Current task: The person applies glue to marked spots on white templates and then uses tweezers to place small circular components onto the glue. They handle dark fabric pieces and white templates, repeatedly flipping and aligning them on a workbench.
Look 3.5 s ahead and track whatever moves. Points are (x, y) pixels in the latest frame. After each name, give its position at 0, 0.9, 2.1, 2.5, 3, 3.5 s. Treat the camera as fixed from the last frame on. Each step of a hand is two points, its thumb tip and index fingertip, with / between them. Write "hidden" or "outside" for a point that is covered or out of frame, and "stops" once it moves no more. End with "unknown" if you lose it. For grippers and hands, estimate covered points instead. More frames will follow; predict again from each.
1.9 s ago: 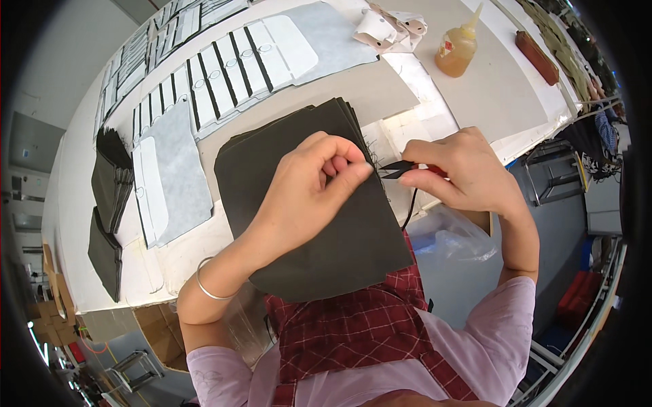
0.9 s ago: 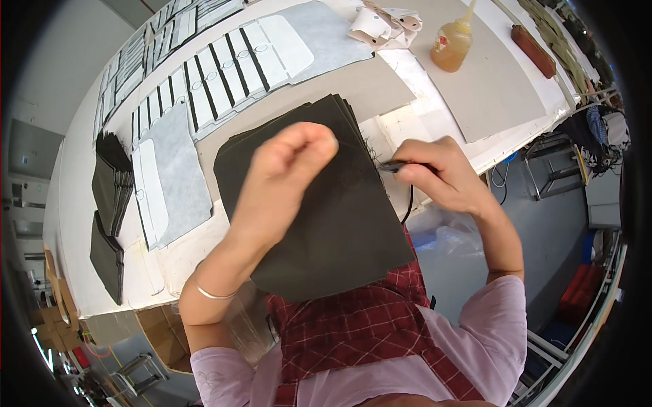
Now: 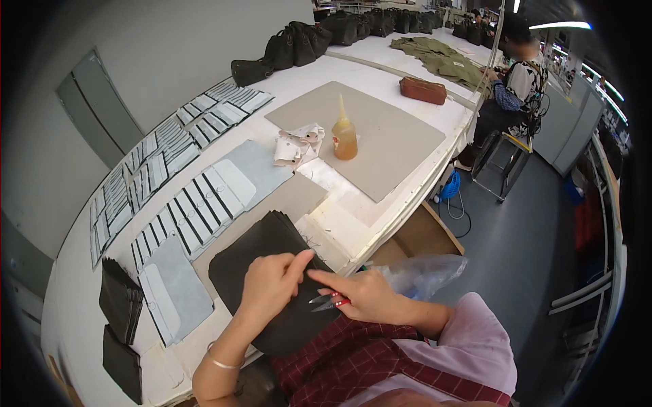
red-handled thread snips: (331, 300) (327, 246) (290, 351) stops
dark fabric panel with white backing: (273, 285) (225, 273) (280, 288) stops
left hand: (306, 259)/(294, 284) (167, 255)/(173, 239) (246, 311)/(244, 311) (239, 315)/(237, 314) (246, 331)/(241, 322) (239, 328)/(232, 319)
right hand: (330, 294)/(312, 273) (315, 265)/(340, 254) (296, 334)/(270, 329) stops

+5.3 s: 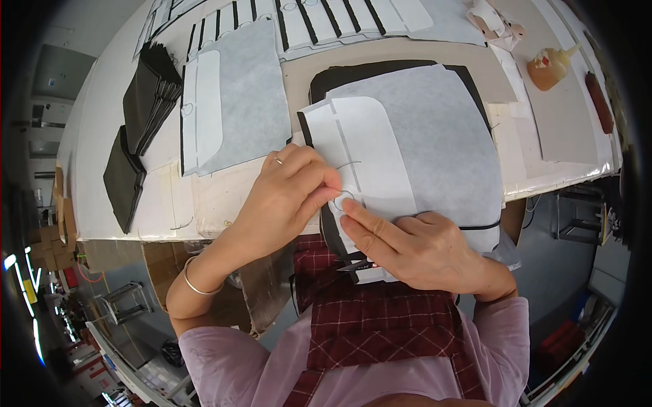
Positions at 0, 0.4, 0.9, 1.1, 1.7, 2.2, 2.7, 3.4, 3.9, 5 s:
red-handled thread snips: (363, 266) (363, 266) (367, 264) (368, 265) (370, 264) (370, 264) (371, 264) (375, 258) (378, 258) (364, 155)
left hand: (330, 190)/(326, 184) (331, 193)/(325, 186) (333, 194)/(326, 184) (330, 189)/(324, 180) (333, 188)/(327, 184) (324, 179)/(317, 173) (293, 171)/(285, 168) (321, 207)/(319, 186) (313, 194)/(328, 181) (323, 185)/(320, 181)
right hand: (382, 245)/(358, 223) (384, 244)/(359, 223) (386, 243)/(359, 223) (386, 243)/(359, 223) (386, 241)/(359, 223) (387, 240)/(360, 222) (387, 241)/(361, 223) (388, 238)/(361, 219) (386, 235)/(362, 219) (348, 181)/(393, 157)

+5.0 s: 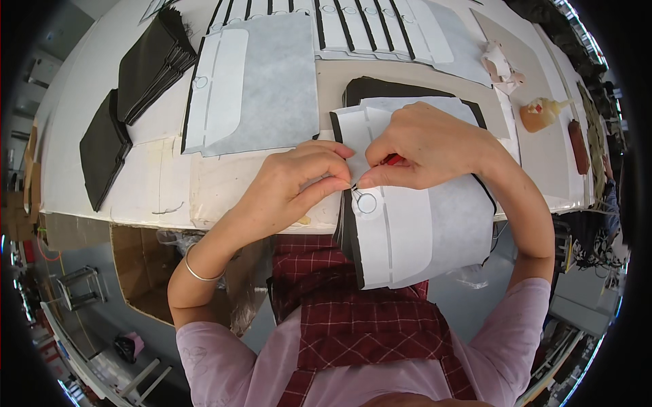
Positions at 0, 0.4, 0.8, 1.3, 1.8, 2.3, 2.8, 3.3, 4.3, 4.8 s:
red-handled thread snips: (387, 163) (387, 165) (512, 172) (553, 175) (344, 51) (491, 59) (533, 179) (498, 185) (507, 224) (463, 254)
dark fabric panel with white backing: (420, 193) (420, 193) (420, 193) (450, 187) (277, 79) (284, 76) stops
left hand: (342, 186)/(339, 181) (320, 187)/(320, 180) (245, 294)/(246, 274) (386, 231)/(380, 243) (214, 121)/(210, 143) (207, 116)/(184, 134) (474, 171)/(479, 161) (476, 162)/(471, 158) (381, 175)/(376, 171) (261, 207)/(250, 212)
right hand: (371, 184)/(411, 169) (376, 184)/(408, 165) (478, 185)/(508, 181) (513, 171)/(541, 184) (337, 66)/(340, 50) (476, 63)/(482, 60) (523, 181)/(526, 174) (491, 190)/(496, 189) (491, 227)/(495, 219) (449, 256)/(461, 248)

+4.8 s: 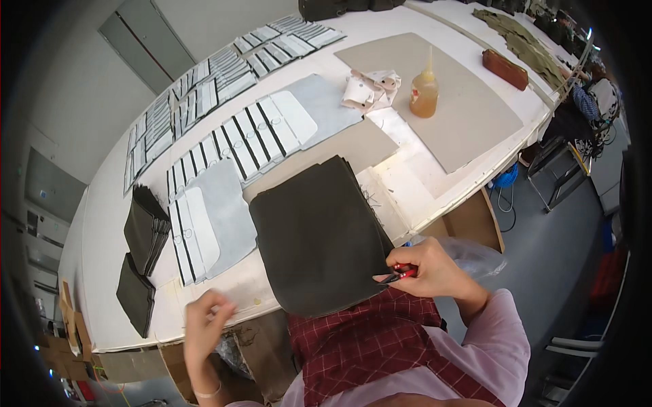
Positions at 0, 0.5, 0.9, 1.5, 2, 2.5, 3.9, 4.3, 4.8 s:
red-handled thread snips: (399, 273) (393, 219) (385, 216) (458, 185) (312, 299) (314, 300) (321, 307) stops
dark fabric panel with white backing: (321, 239) (325, 237) (300, 236) (335, 238) stops
left hand: (232, 303)/(229, 308) (367, 229)/(349, 245) (277, 195)/(291, 189) (279, 290)/(270, 295) (280, 259)/(276, 253) (279, 261)/(275, 249) (280, 260)/(275, 254) stops
right hand: (384, 281)/(394, 269) (369, 250)/(394, 230) (361, 243)/(390, 225) (416, 195)/(445, 199) (328, 284)/(330, 277) (329, 283)/(331, 278) (331, 284)/(342, 282) stops

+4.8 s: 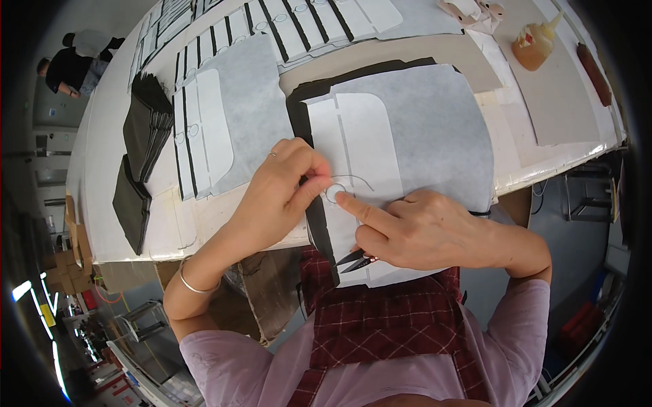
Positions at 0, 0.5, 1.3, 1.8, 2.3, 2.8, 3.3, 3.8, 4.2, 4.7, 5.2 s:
red-handled thread snips: (362, 259) (362, 259) (363, 259) (378, 213) (350, 140) (348, 139) (348, 137) (346, 137) (477, 98) (532, 145) (292, 34)
dark fabric panel with white backing: (400, 169) (400, 169) (400, 169) (400, 169) (400, 169) (400, 169) (400, 169) (400, 169) (400, 169) (408, 167) (253, 105)
left hand: (325, 186)/(319, 175) (328, 182)/(318, 171) (294, 174)/(289, 174) (310, 183)/(308, 173) (310, 161)/(305, 155) (311, 158)/(305, 154) (309, 156)/(305, 156) (299, 158)/(295, 158) (213, 286)/(206, 275) (325, 268)/(326, 280) (221, 172)/(225, 195)
right hand: (380, 231)/(397, 233) (382, 231)/(397, 233) (381, 233)/(396, 232) (378, 225)/(394, 198) (344, 161)/(372, 141) (341, 160)/(368, 141) (338, 158)/(370, 145) (336, 159)/(368, 141) (450, 125)/(486, 110) (478, 137)/(513, 136) (289, 69)/(307, 42)

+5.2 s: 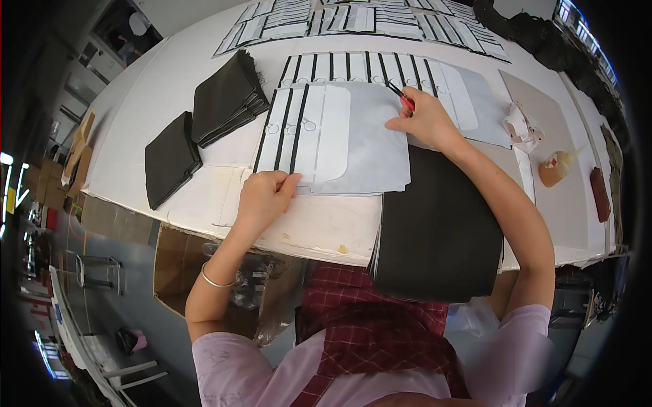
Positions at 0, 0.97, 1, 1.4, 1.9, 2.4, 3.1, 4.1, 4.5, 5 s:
red-handled thread snips: (404, 101) (540, 189) (536, 200) (516, 239) (504, 231) (514, 232) (467, 296) (475, 300) (500, 244) (492, 240)
left hand: (297, 176)/(286, 197) (399, 184)/(397, 180) (424, 190)/(424, 186) (488, 221)/(483, 214) (494, 211)/(484, 212) (488, 188)/(481, 194) (338, 234)/(311, 248) (482, 235)/(456, 252) (476, 243)/(454, 252) (484, 221)/(472, 234)
right hand: (390, 124)/(412, 112) (534, 193)/(536, 198) (529, 205)/(532, 210) (508, 243)/(515, 242) (494, 232)/(503, 236) (511, 233)/(505, 237) (455, 297)/(494, 262) (461, 297)/(481, 254) (488, 246)/(491, 249) (475, 243)/(487, 243)

